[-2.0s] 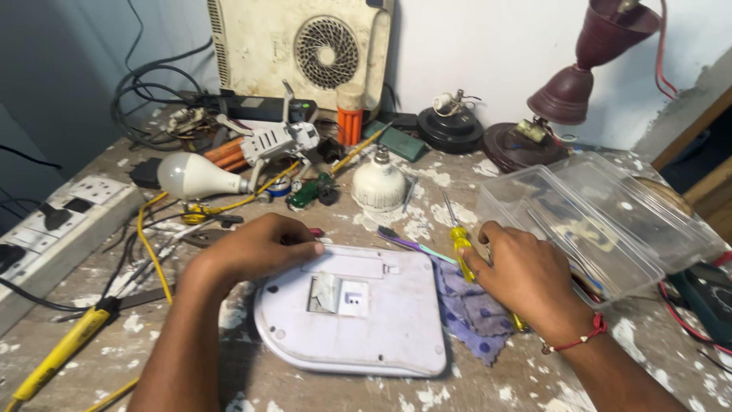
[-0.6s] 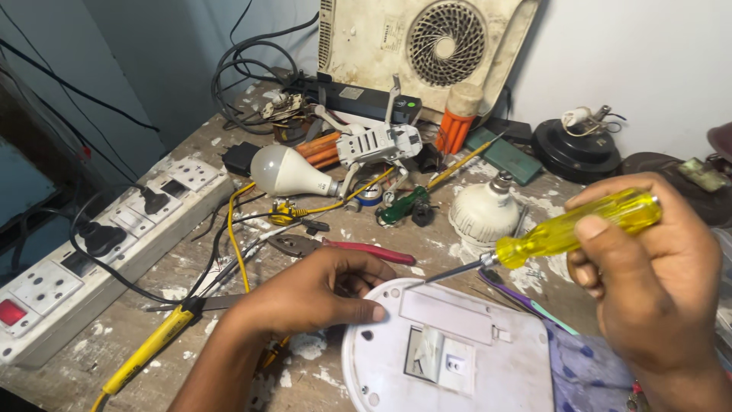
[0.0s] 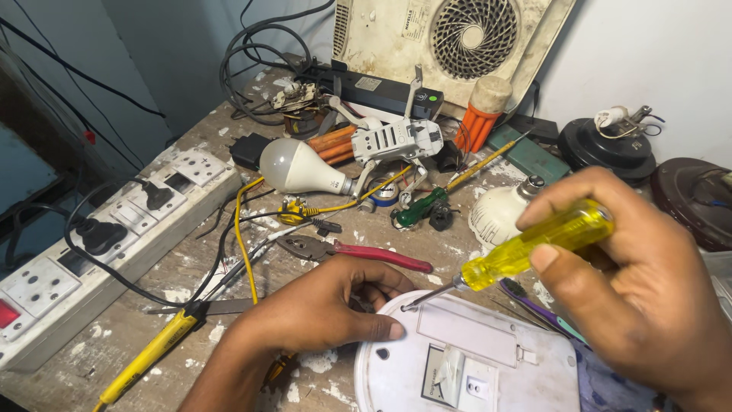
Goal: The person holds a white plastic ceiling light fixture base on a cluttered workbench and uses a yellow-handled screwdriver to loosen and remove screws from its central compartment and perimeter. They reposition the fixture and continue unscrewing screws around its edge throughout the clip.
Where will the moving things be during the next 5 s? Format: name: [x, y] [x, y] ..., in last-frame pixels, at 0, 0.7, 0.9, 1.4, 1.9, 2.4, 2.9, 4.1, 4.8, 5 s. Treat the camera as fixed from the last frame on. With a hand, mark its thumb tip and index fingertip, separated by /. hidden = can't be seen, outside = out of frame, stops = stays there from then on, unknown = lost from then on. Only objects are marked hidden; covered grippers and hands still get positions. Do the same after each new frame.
white plastic fixture base: [469, 372] [464, 365] [463, 365] [465, 360] [458, 357] [452, 355] [448, 354] [460, 351] stops
large yellow-handled screwdriver: [510, 259] [468, 244] [468, 246] [493, 264] [462, 255] [455, 241] [447, 240] [452, 256] [468, 244] [470, 252]
left hand: [400, 338]/[411, 300] [396, 329]/[409, 289] [392, 329]/[406, 287] [393, 326]/[418, 277] [389, 317]/[409, 275] [385, 305]/[409, 268] [382, 300]/[403, 265] [392, 302]/[410, 264] [395, 301]/[414, 260] [397, 304]/[419, 261]
right hand: [539, 253]/[535, 225] [497, 249]/[458, 186] [476, 249]/[466, 180] [517, 277]/[500, 211] [488, 269]/[441, 194] [457, 218]/[440, 141] [441, 234]/[456, 167] [460, 256]/[455, 188] [489, 228]/[489, 182] [479, 219]/[498, 197]

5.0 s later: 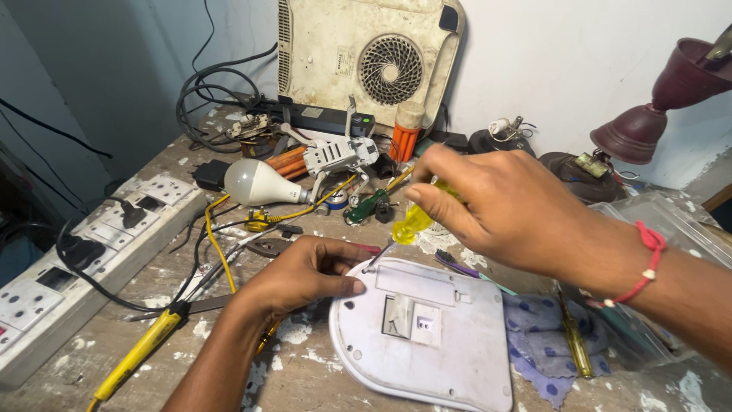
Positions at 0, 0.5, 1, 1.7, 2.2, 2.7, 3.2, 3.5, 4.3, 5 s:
large yellow-handled screwdriver: [409, 225] [437, 239] [418, 235] [410, 233] [412, 237] [411, 233] [416, 228] [414, 230] [420, 232] [418, 222]
right hand: [412, 198]/[424, 183] [448, 233]/[460, 174] [420, 223]/[441, 170] [409, 210]/[416, 171] [402, 216]/[413, 172] [408, 214]/[414, 171] [416, 210]/[416, 160] [422, 205]/[410, 164] [427, 207]/[423, 171] [437, 203]/[442, 174]

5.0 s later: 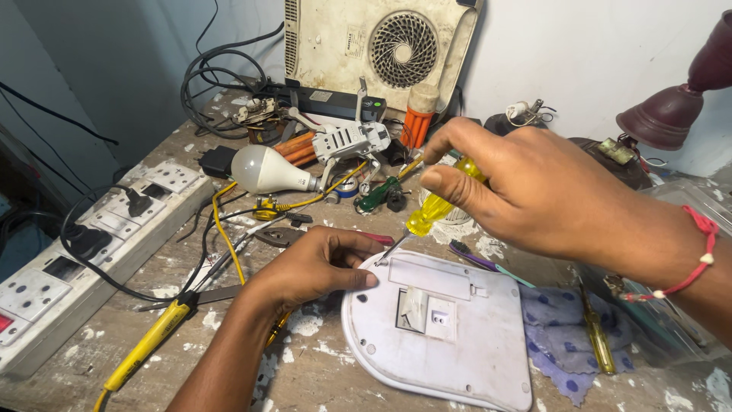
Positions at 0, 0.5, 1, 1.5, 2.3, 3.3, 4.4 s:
large yellow-handled screwdriver: [431, 212] [433, 209] [434, 209] [499, 260] [435, 298] [418, 305] [397, 312]
right hand: [452, 192]/[457, 161] [440, 188]/[447, 143] [424, 200]/[431, 141] [526, 231]/[529, 223] [446, 297]/[454, 268] [404, 321]/[411, 250] [401, 302]/[390, 251]

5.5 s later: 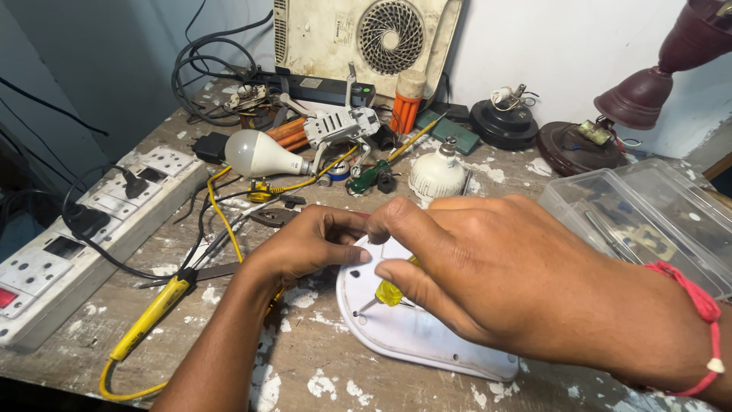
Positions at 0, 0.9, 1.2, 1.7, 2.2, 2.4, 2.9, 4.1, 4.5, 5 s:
large yellow-handled screwdriver: [390, 291] [391, 286] [400, 283] [395, 285] [393, 276] [394, 277] [398, 272] [392, 279] [396, 276] [400, 275]
right hand: [386, 279]/[388, 222] [378, 302]/[379, 233] [426, 303]/[407, 248] [400, 288]/[385, 236] [404, 302]/[386, 216] [398, 270]/[378, 213] [397, 288]/[370, 213] [390, 279]/[371, 219] [407, 295]/[372, 224] [429, 297]/[390, 243]

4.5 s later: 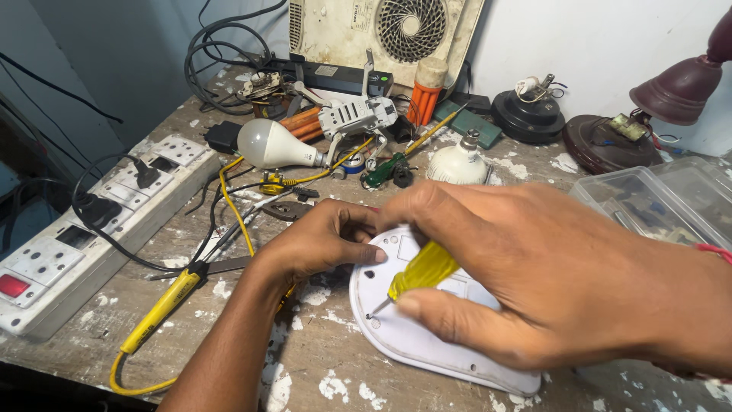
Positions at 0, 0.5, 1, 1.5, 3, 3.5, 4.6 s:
large yellow-handled screwdriver: [413, 278] [417, 279] [408, 284] [413, 291] [420, 294] [419, 286] [418, 271]
right hand: [425, 299]/[388, 222] [448, 303]/[408, 244] [422, 293]/[402, 243] [422, 280]/[406, 220] [426, 327]/[398, 260] [425, 304]/[408, 246] [432, 280]/[424, 242]

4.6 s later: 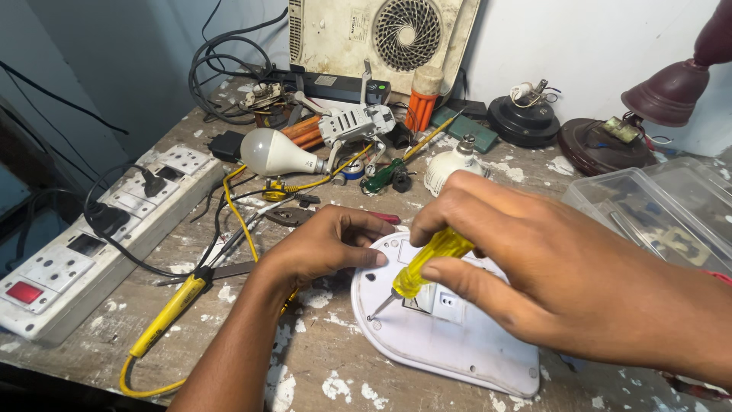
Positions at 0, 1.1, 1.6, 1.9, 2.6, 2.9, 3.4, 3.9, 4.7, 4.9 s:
white plastic fixture base: [445, 312] [423, 322] [404, 322] [397, 323] [403, 324] [401, 322] [401, 322] [414, 323] stops
large yellow-handled screwdriver: [416, 271] [560, 213] [524, 203] [523, 204] [527, 204] [519, 207] [520, 212] [528, 204] stops
left hand: [382, 266]/[392, 234] [357, 278]/[371, 253] [345, 272]/[353, 254] [366, 259]/[355, 254] [383, 265]/[367, 248] [379, 262]/[367, 249] [377, 260]/[365, 248] [385, 262]/[367, 246] stops
right hand: [430, 279]/[422, 243] [580, 207]/[593, 162] [531, 196]/[533, 136] [513, 197]/[522, 138] [510, 220]/[522, 142] [524, 204]/[521, 144] [526, 208]/[517, 152] [540, 199]/[530, 146] stops

